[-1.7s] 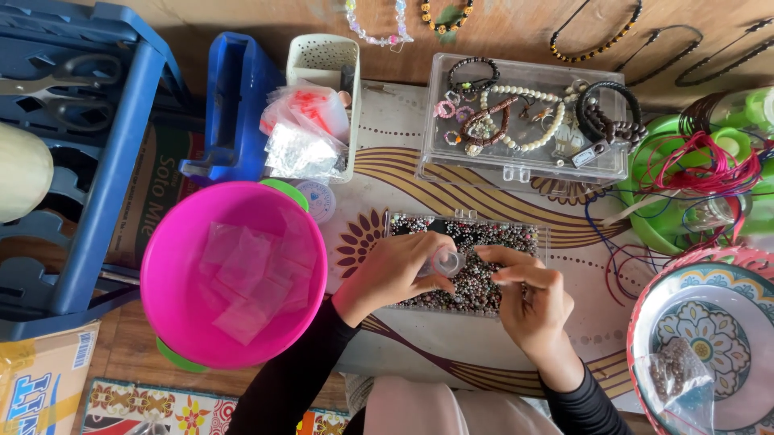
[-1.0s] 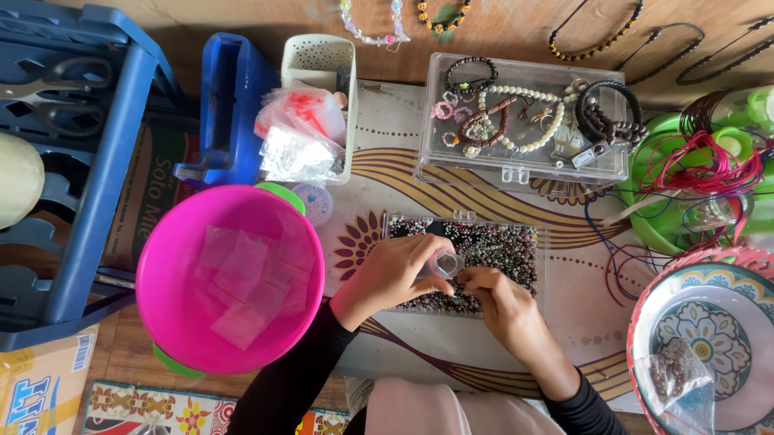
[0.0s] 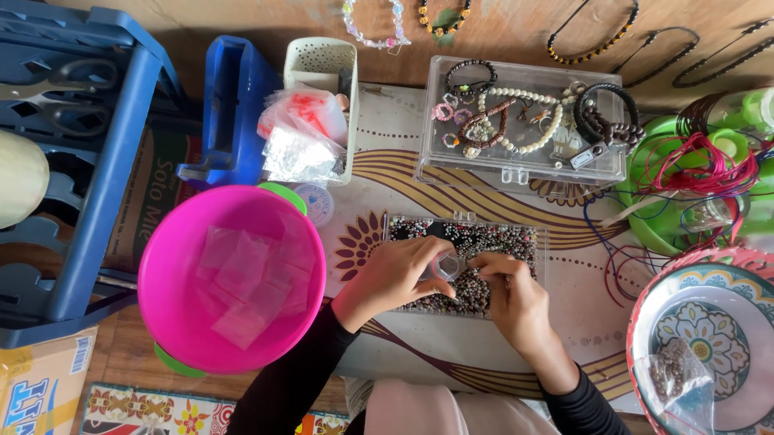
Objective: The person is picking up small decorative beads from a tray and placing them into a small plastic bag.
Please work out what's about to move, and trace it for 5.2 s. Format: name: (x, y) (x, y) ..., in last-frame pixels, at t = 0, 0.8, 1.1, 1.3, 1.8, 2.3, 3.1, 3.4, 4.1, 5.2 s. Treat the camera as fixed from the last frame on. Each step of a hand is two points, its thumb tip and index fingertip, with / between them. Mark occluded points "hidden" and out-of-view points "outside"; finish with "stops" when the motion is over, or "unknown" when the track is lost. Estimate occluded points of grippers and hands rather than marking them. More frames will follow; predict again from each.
small metal spoon: (498, 277) hidden hidden hidden (513, 279) hidden hidden (505, 296) hidden (490, 280)
left hand: (456, 296)/(452, 251) (453, 294)/(446, 252) (455, 293)/(445, 253) (454, 291)/(445, 251) (453, 295)/(444, 253) (453, 290)/(442, 250) (447, 290)/(440, 250) (446, 295)/(441, 252) (442, 287)/(434, 246) (451, 298)/(444, 251)
right hand: (486, 267)/(485, 274) (471, 289)/(468, 278) (470, 287)/(472, 279) (466, 288)/(463, 279) (501, 271)/(510, 271) (468, 292)/(467, 285) (461, 295)/(458, 284) (491, 282)/(496, 286) (456, 295)/(454, 284) (487, 282)/(483, 272)

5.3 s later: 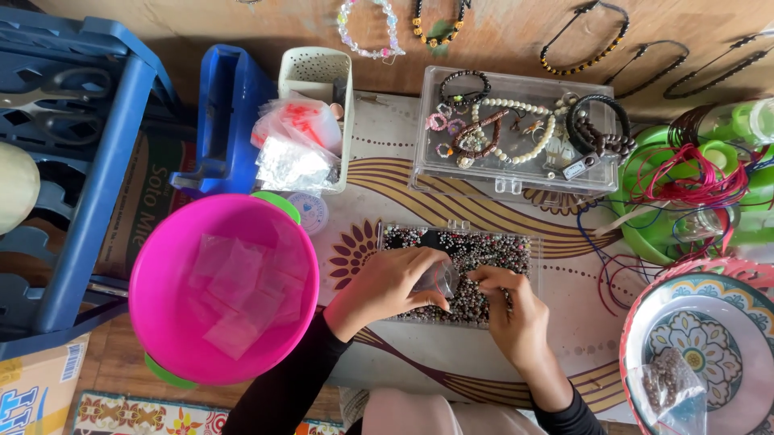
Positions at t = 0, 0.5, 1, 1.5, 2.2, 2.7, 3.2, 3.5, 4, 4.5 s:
small metal spoon: (502, 292) hidden hidden hidden hidden (496, 290) (485, 287) (485, 287) (498, 288) (509, 310)
right hand: (489, 287)/(490, 283) (479, 289)/(474, 278) (481, 289)/(471, 277) (486, 288)/(479, 277) (481, 289)/(475, 278) (487, 291)/(485, 282) (484, 290)/(481, 282) (487, 290)/(479, 279) (490, 291)/(490, 279) (491, 295)/(497, 300)

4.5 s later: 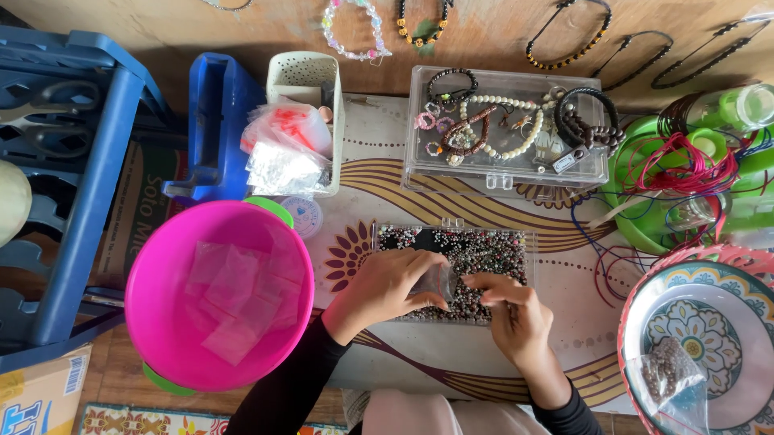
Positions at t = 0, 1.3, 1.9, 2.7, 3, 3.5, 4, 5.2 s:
small clear plastic zip bag: (435, 282) (439, 282) (439, 277) (439, 288) (442, 290) (450, 292) stops
left hand: (449, 304)/(440, 263) (445, 298)/(438, 258) (446, 293)/(439, 259) (451, 305)/(446, 267) (454, 307)/(448, 270) (462, 309)/(456, 274) stops
right hand: (487, 291)/(493, 295) (476, 289)/(479, 286) (467, 297)/(467, 289) (495, 294)/(494, 285) (495, 299)/(488, 287) (497, 300)/(497, 293) (498, 306)/(493, 304) (486, 306)/(484, 299)

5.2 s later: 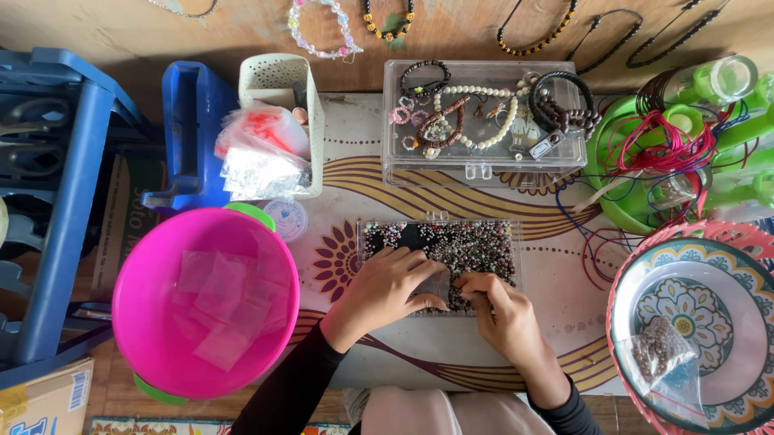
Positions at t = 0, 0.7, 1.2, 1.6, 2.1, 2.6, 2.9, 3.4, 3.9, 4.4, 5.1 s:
small clear plastic zip bag: (433, 288) (431, 286) (430, 286) (433, 288) (357, 259) (346, 250) (343, 246) (359, 244) (367, 243) (382, 250) (353, 242)
small metal spoon: hidden hidden (496, 306) (514, 304) (486, 297) (459, 305) (450, 304) (478, 270) (454, 273) (439, 270) hidden
left hand: (444, 302)/(440, 267) (444, 301)/(439, 268) (441, 302)/(438, 269) (436, 305)/(445, 269) (310, 265)/(388, 241) (354, 240)/(371, 258) (352, 235)/(363, 258) (382, 250)/(380, 230) (382, 259)/(385, 228) (404, 267)/(389, 235) (353, 264)/(373, 239)
right hand: (472, 296)/(469, 290) (472, 296)/(468, 292) (481, 296)/(476, 294) (499, 292)/(506, 293) (470, 290)/(467, 284) (441, 302)/(439, 290) (432, 302)/(432, 286) (467, 273)/(469, 262) (459, 280)/(453, 272) (436, 272)/(433, 270) (421, 251)/(419, 245)

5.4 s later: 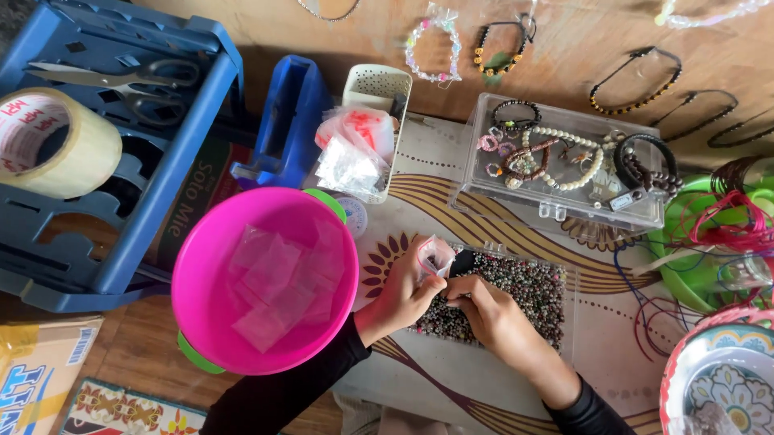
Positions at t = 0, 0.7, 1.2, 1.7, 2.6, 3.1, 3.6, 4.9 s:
small clear plastic zip bag: (434, 259) (438, 260) (458, 286) (433, 259) (455, 279) (456, 268) (448, 265) (457, 269)
small metal spoon: hidden hidden (527, 317) (529, 308) (533, 293) (513, 291) hidden hidden
left hand: (446, 279)/(446, 250) (459, 282)/(447, 247) (477, 317)/(468, 270) (445, 276)/(446, 245) (466, 306)/(464, 256) (466, 292)/(466, 258) (459, 287)/(459, 253) (466, 292)/(463, 254)
right hand: (458, 305)/(452, 293) (458, 297)/(456, 288) (511, 292)/(526, 304) (460, 306)/(458, 294) (521, 278)/(529, 282) (499, 287)/(501, 277) (463, 310)/(460, 299) (472, 310)/(469, 300)

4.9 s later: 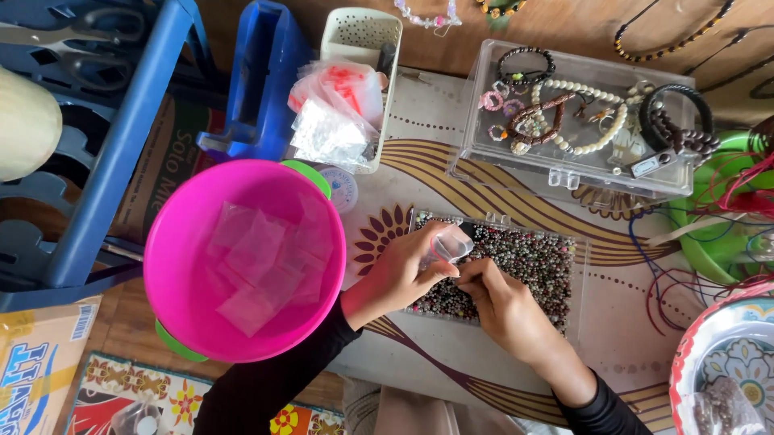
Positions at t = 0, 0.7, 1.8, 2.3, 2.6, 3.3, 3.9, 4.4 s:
small clear plastic zip bag: (449, 245) (452, 252) (456, 258) (459, 262) (455, 257) (446, 248) (455, 256) (456, 259)
small metal spoon: hidden hidden hidden (544, 295) (548, 284) (534, 282) (524, 281) (537, 276)
left hand: (459, 270)/(456, 230) (462, 278)/(456, 235) (465, 286)/(462, 244) (465, 291)/(467, 249) (460, 287)/(462, 240) (457, 274)/(450, 228) (463, 283)/(457, 234) (462, 288)/(465, 242)
right hand: (466, 288)/(464, 278) (481, 293)/(474, 283) (471, 294)/(467, 287) (524, 273)/(535, 275) (532, 270)/(545, 268) (456, 299)/(456, 287) (502, 273)/(518, 267) (511, 267)/(541, 266)

